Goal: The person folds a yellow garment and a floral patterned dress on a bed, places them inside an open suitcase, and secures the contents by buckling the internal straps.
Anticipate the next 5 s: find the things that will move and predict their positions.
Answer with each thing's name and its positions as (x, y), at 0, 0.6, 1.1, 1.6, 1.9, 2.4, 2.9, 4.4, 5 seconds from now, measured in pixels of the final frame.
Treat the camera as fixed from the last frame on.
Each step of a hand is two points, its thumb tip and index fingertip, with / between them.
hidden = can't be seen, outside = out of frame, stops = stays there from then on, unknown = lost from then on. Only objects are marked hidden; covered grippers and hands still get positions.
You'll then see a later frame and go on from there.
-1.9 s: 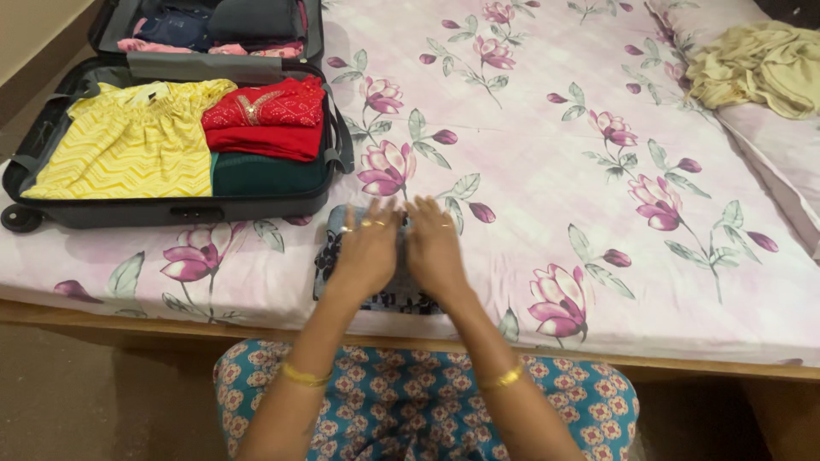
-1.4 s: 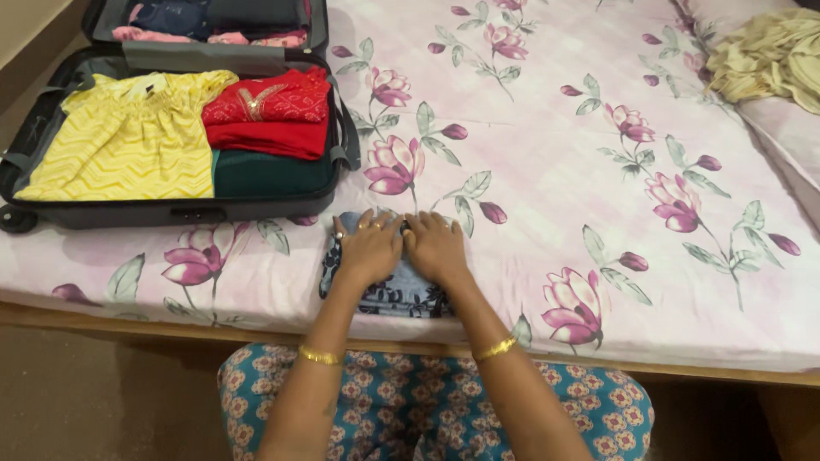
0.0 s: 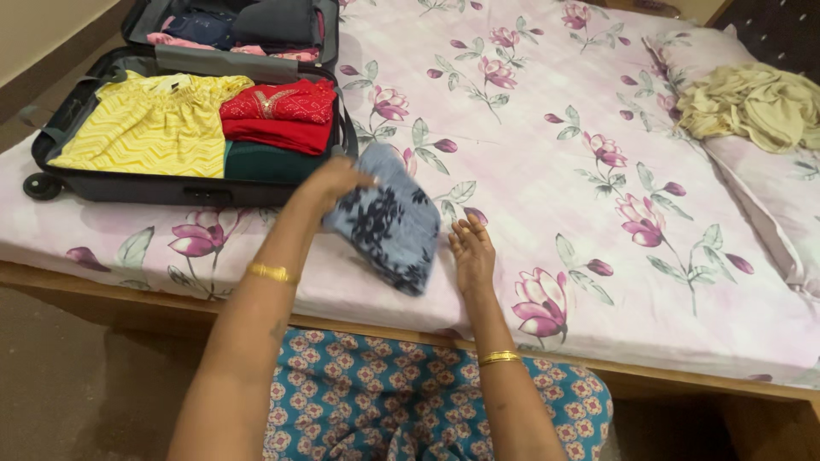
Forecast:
folded blue floral dress: (388, 220) (387, 239) (388, 240) (391, 236) (390, 240) (387, 243) (390, 245) (382, 250) (387, 251)
left hand: (378, 184)/(372, 178) (414, 282)/(420, 260) (413, 226)/(393, 196) (433, 256)/(414, 221) (420, 263)/(402, 231) (400, 256)/(401, 242) (384, 260)/(386, 265) (392, 266)/(374, 230) (383, 309)/(379, 266)
right hand: (466, 232)/(469, 217) (467, 231)/(470, 217) (465, 232)/(468, 219) (440, 209)/(450, 192) (344, 240)/(345, 213) (361, 205)/(373, 191) (378, 221)/(393, 203) (408, 264)/(419, 239) (419, 282)/(426, 258)

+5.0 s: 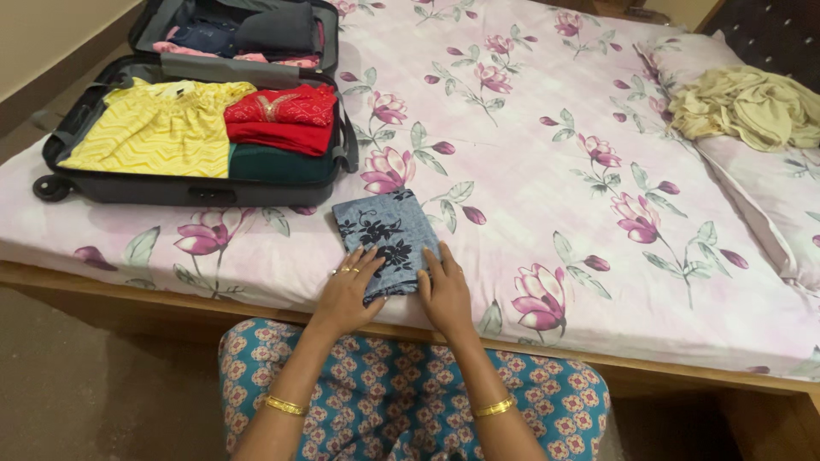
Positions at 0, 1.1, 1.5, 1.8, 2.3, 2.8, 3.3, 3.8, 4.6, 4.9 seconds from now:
folded blue floral dress: (388, 243) (384, 261) (390, 279) (424, 311) (451, 304) (425, 236) (413, 238) (410, 208) (421, 183) (425, 185)
left hand: (385, 299)/(381, 258) (372, 294)/(380, 270) (377, 295)/(359, 259) (407, 326)/(404, 296) (423, 287)/(429, 276) (401, 224)/(404, 212) (400, 237)/(386, 208) (408, 209)/(374, 170) (403, 176)/(381, 147) (405, 175)/(384, 151)
right hand: (420, 272)/(426, 248) (419, 292)/(411, 265) (418, 287)/(417, 254) (450, 303)/(440, 272) (487, 262)/(488, 230) (452, 233)/(459, 211) (436, 223)/(437, 225) (424, 199)/(421, 199) (437, 167)/(433, 166) (441, 176)/(438, 178)

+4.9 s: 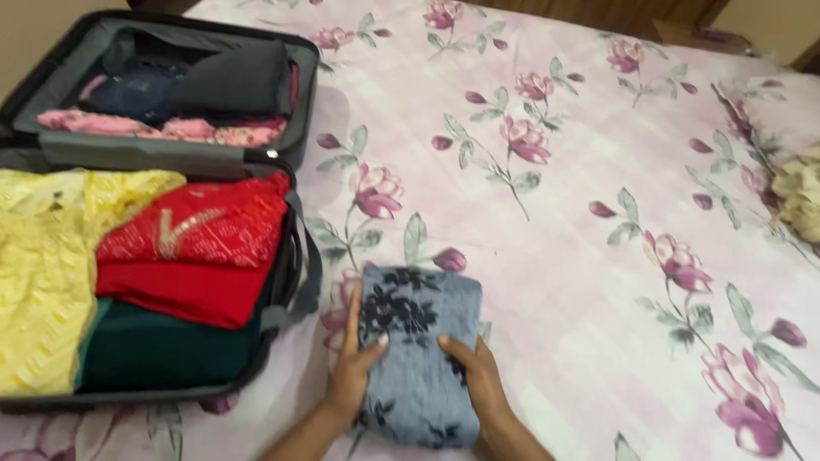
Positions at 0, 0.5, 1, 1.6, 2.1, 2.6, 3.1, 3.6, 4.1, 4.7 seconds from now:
folded blue floral dress: (419, 355) (403, 376) outside hidden outside outside outside outside outside outside
left hand: (388, 344)/(362, 292) (377, 373)/(348, 318) outside/(317, 437) outside outside outside outside outside outside outside
right hand: (444, 346)/(441, 332) (438, 364)/(463, 341) outside outside outside outside/(5, 420) outside/(49, 258) (27, 282)/(86, 247) outside outside/(3, 259)

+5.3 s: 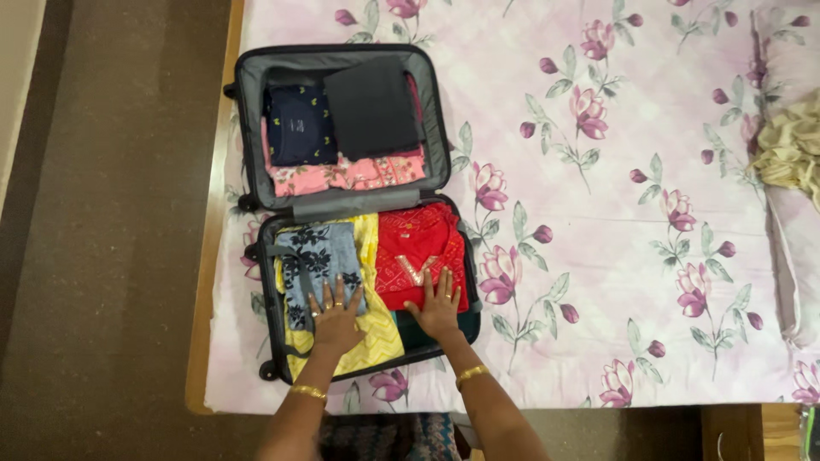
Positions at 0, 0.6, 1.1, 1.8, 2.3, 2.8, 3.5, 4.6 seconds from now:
grey buckle strap: (302, 279) (306, 296) (329, 293) (360, 284) stops
grey buckle strap: (474, 282) (489, 288) (449, 275) (433, 277) (434, 282) (424, 277) stops
left hand: (365, 335)/(360, 286) (329, 323)/(313, 305) (343, 310)/(348, 309) (387, 292)/(398, 299) (363, 274)/(381, 292) (391, 295)/(397, 304) (383, 293)/(393, 295) (377, 287)/(389, 292)
right hand: (407, 303)/(430, 271) (492, 279)/(493, 274) (442, 287)/(449, 267) (416, 295)/(413, 281) (417, 295)/(416, 282) (408, 295)/(400, 280) (386, 315)/(393, 288) (383, 315)/(389, 285)

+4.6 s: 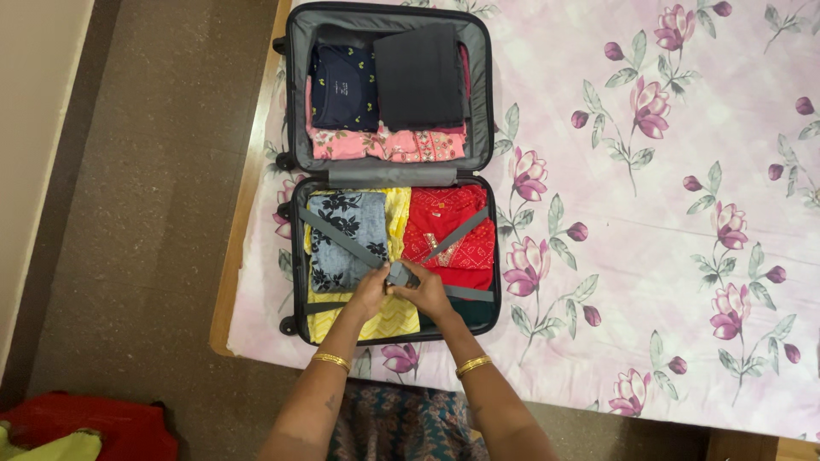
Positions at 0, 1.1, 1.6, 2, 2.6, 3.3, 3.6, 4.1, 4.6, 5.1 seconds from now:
left hand: (388, 261)/(399, 267) (389, 290)/(372, 250) (388, 301)/(380, 249) (391, 292)/(377, 236) (395, 284)/(378, 230) (363, 337)/(349, 303) (360, 339)/(346, 302) (353, 373)/(348, 333) (362, 374)/(355, 340) (366, 366)/(345, 338)
right hand: (390, 291)/(400, 261) (404, 297)/(416, 257) (403, 307)/(416, 258) (404, 300)/(417, 253) (406, 295)/(418, 251) (425, 326)/(444, 289) (425, 333)/(441, 294) (424, 354)/(439, 321) (433, 366)/(442, 334) (450, 361)/(456, 331)

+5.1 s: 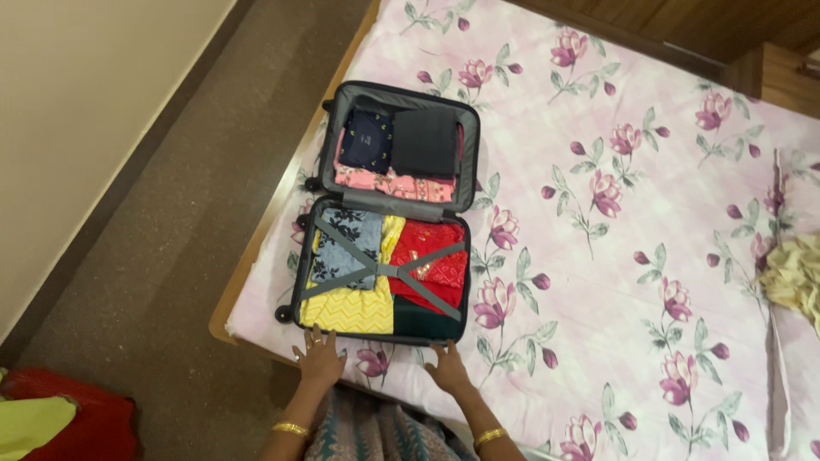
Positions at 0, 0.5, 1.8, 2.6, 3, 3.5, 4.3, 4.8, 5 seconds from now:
dark grey hard-shell suitcase: (393, 211) (401, 211) (394, 213) (414, 175) (405, 176) (409, 184) (403, 190) stops
left hand: (345, 358)/(332, 330) (318, 327)/(287, 312) (332, 324)/(330, 318) (379, 100)/(372, 95) (377, 94)/(362, 96) (380, 106)/(364, 108) (376, 115)/(361, 119) (369, 114)/(357, 111) (361, 132)/(349, 123)
right hand: (422, 364)/(431, 340) (423, 349)/(425, 326) (409, 332)/(409, 329) (454, 232)/(462, 219) (406, 223)/(431, 188) (406, 225)/(431, 188) (403, 227)/(427, 191) (406, 243)/(426, 209) (406, 243)/(431, 226)

